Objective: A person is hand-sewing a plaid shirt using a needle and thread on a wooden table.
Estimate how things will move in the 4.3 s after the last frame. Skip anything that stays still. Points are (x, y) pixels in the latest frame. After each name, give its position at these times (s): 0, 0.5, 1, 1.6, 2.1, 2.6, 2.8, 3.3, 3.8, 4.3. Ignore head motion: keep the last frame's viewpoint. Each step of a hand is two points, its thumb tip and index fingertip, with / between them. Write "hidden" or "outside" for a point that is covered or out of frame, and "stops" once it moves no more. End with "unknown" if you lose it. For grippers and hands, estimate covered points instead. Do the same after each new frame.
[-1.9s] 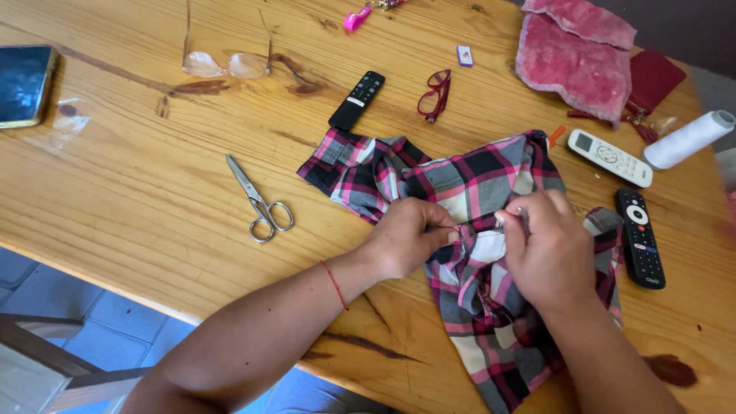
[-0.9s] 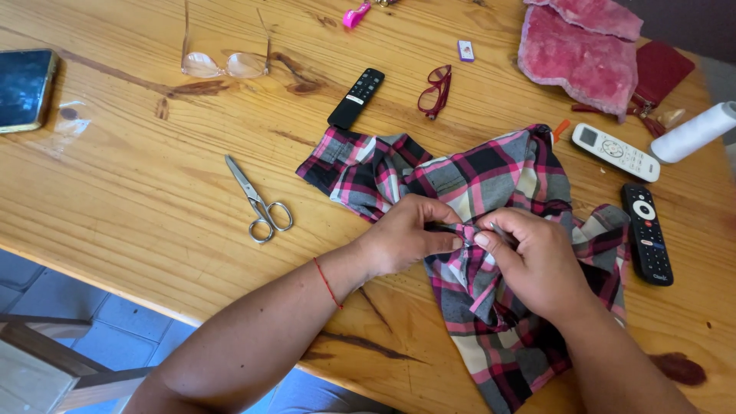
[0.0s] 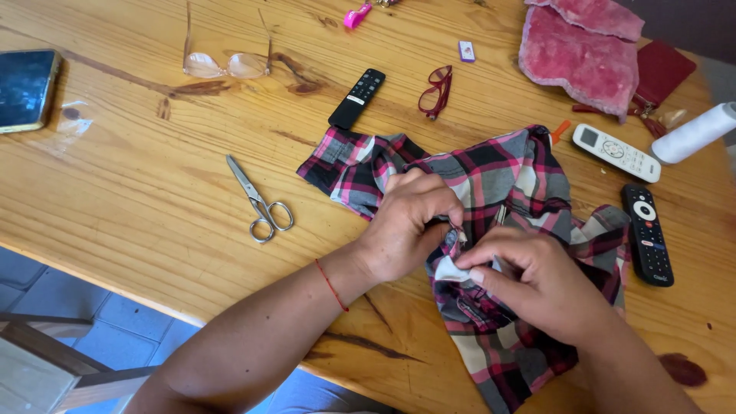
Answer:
pink, black and grey plaid shirt: (483, 238) (480, 257) (479, 250) stops
large scissors with red and black handles: (506, 267) (496, 239) (504, 237) (507, 235) (503, 224) (603, 296) (602, 297) (601, 301) (600, 307) (512, 228)
left hand: (450, 221)/(459, 228) (465, 219)/(479, 214) (469, 247)/(457, 227) (462, 229)/(462, 227) (466, 223)/(465, 222) (457, 222)/(457, 226) (457, 222)/(458, 227) (454, 225)/(455, 224) (456, 225)/(458, 225) (459, 226)/(461, 229)
right hand: (472, 272)/(454, 267) (467, 242)/(466, 228) (475, 232)/(470, 229) (482, 234)/(475, 235) (506, 218)/(506, 174) (482, 237)/(484, 240) (481, 237)/(487, 241) (480, 237)/(479, 239) (477, 236)/(479, 240) (478, 234)/(478, 230)

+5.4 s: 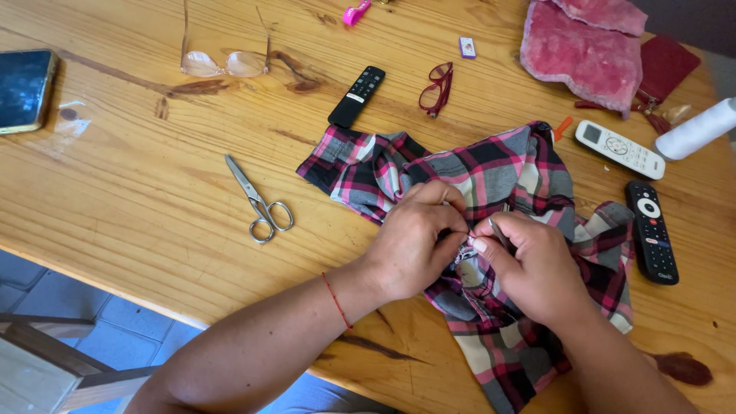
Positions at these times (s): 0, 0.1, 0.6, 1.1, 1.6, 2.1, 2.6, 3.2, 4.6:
large scissors with red and black handles: (501, 236) (504, 234) (615, 279) (609, 291) (609, 293) (609, 295) (607, 294) (603, 287) (498, 233)
left hand: (465, 237)/(464, 236) (468, 236)/(469, 235) (458, 225)/(460, 233) (454, 224)/(457, 230) (454, 224)/(455, 232) (455, 232)/(457, 230) (455, 234)/(456, 233) (455, 233)/(457, 232) (463, 235)/(464, 227)
right hand: (479, 241)/(475, 246) (481, 237)/(478, 244) (513, 225)/(502, 182) (489, 236)/(490, 242) (480, 238)/(489, 241) (480, 238)/(485, 243) (480, 239)/(486, 245) (486, 240)/(488, 249) (484, 235)/(478, 234)

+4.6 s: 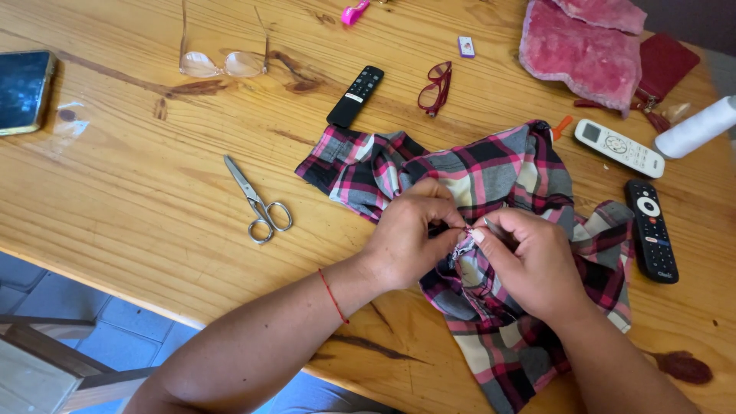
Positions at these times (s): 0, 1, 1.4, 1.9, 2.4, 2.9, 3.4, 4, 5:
large scissors with red and black handles: (497, 232) (489, 227) (614, 287) (612, 294) (610, 296) (605, 295) (504, 237) stops
left hand: (462, 234)/(463, 226) (460, 226)/(463, 223) (450, 222)/(456, 225) (456, 221)/(461, 229) (445, 235)/(461, 227) (458, 224)/(453, 229) (463, 233)/(464, 229) (465, 236)/(468, 231) (470, 238)/(476, 238)
right hand: (483, 233)/(477, 233) (495, 228)/(473, 213) (489, 235)/(488, 231) (488, 239)/(484, 234) (488, 242)/(484, 242) (495, 242)/(483, 240) (476, 234)/(476, 233) (484, 239)/(477, 238) (487, 243)/(482, 245)

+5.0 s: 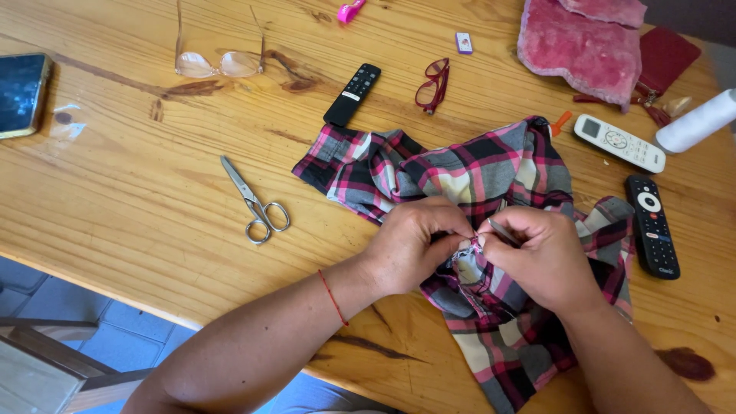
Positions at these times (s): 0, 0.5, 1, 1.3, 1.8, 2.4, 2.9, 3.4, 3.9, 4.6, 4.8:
large scissors with red and black handles: (504, 233) (502, 236) (502, 234) (500, 235) (508, 238) (512, 238) (515, 238) (515, 237) (523, 241) (586, 262) (578, 269)
left hand: (468, 237)/(474, 237) (466, 232)/(470, 230) (466, 232)/(468, 224) (464, 238)/(463, 224) (460, 224)/(471, 218) (467, 231)/(468, 223) (469, 233)/(468, 218) (468, 232)/(472, 222) (468, 229)/(471, 223) (465, 240)/(467, 232) (466, 242)/(470, 232)
right hand: (485, 242)/(480, 244) (482, 237)/(474, 237) (483, 230)/(475, 228) (479, 233)/(471, 231) (476, 234)/(477, 207) (479, 234)/(480, 213) (479, 234)/(479, 215) (484, 231)/(483, 215) (481, 230)/(479, 220) (482, 230)/(479, 234) (489, 234)/(483, 245)

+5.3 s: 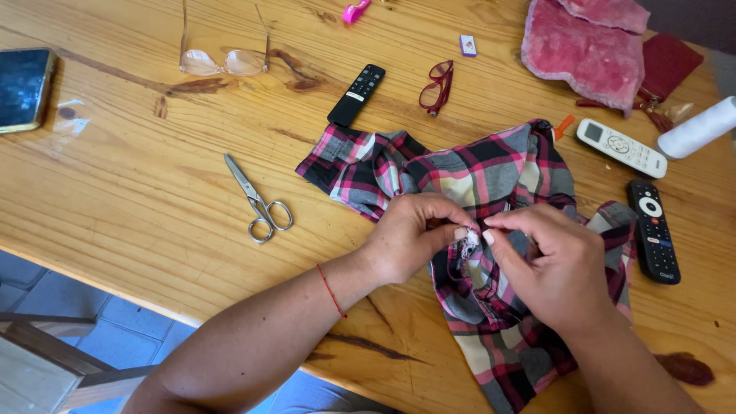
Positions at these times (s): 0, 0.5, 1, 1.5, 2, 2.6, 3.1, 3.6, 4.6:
pink, black and grey plaid shirt: (481, 247) (484, 248) (475, 246) (488, 240) (501, 245) (505, 249) (504, 250) (498, 238) (494, 241)
large scissors with red and black handles: (532, 248) (517, 242) (510, 248) (557, 225) (609, 203) (583, 209) (653, 202) (701, 302) (588, 221)
left hand: (471, 231)/(477, 228) (463, 230)/(476, 221) (453, 197)/(451, 189) (361, 122)/(361, 121) (440, 174)/(426, 192) (495, 224)/(491, 221) (456, 243)/(443, 250) (412, 218)/(438, 200) (414, 178)/(398, 178)
right hand: (491, 230)/(489, 219) (492, 227)/(484, 228) (477, 245)/(474, 225) (530, 224)/(522, 211) (587, 184)/(583, 180) (569, 193)/(573, 182) (632, 175)/(635, 172) (612, 194)/(623, 193) (549, 216)/(543, 218)

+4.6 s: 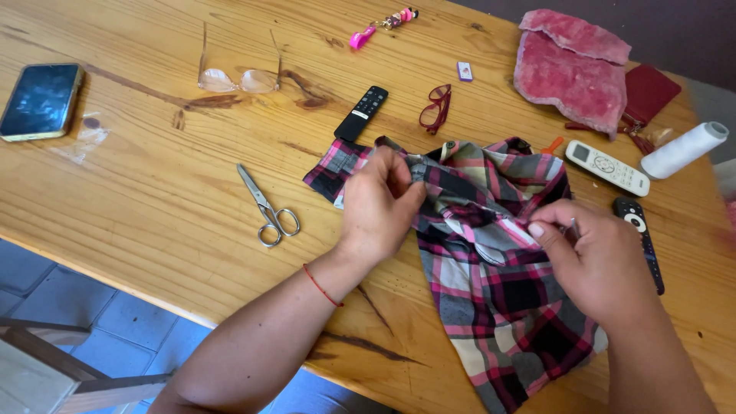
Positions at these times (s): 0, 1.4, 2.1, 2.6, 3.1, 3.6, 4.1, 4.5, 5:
large scissors with red and black handles: (574, 230) (583, 256) (518, 259) (519, 249) (529, 244) (530, 243) (516, 250) (515, 244) (518, 244)
left hand: (415, 188)/(401, 187) (468, 253)/(483, 206) (466, 236)/(468, 229) (472, 240)/(474, 233) (469, 234)/(468, 227) (480, 249)/(474, 244) (477, 240)/(468, 238) (474, 240)/(476, 233) (478, 252)/(475, 245)
right hand: (539, 225)/(533, 227) (488, 233)/(482, 240) (476, 238)/(475, 233) (492, 238)/(486, 241) (494, 243)/(490, 236) (500, 231)/(493, 227) (477, 246)/(479, 230) (492, 233)/(486, 236) (486, 239)/(484, 237)

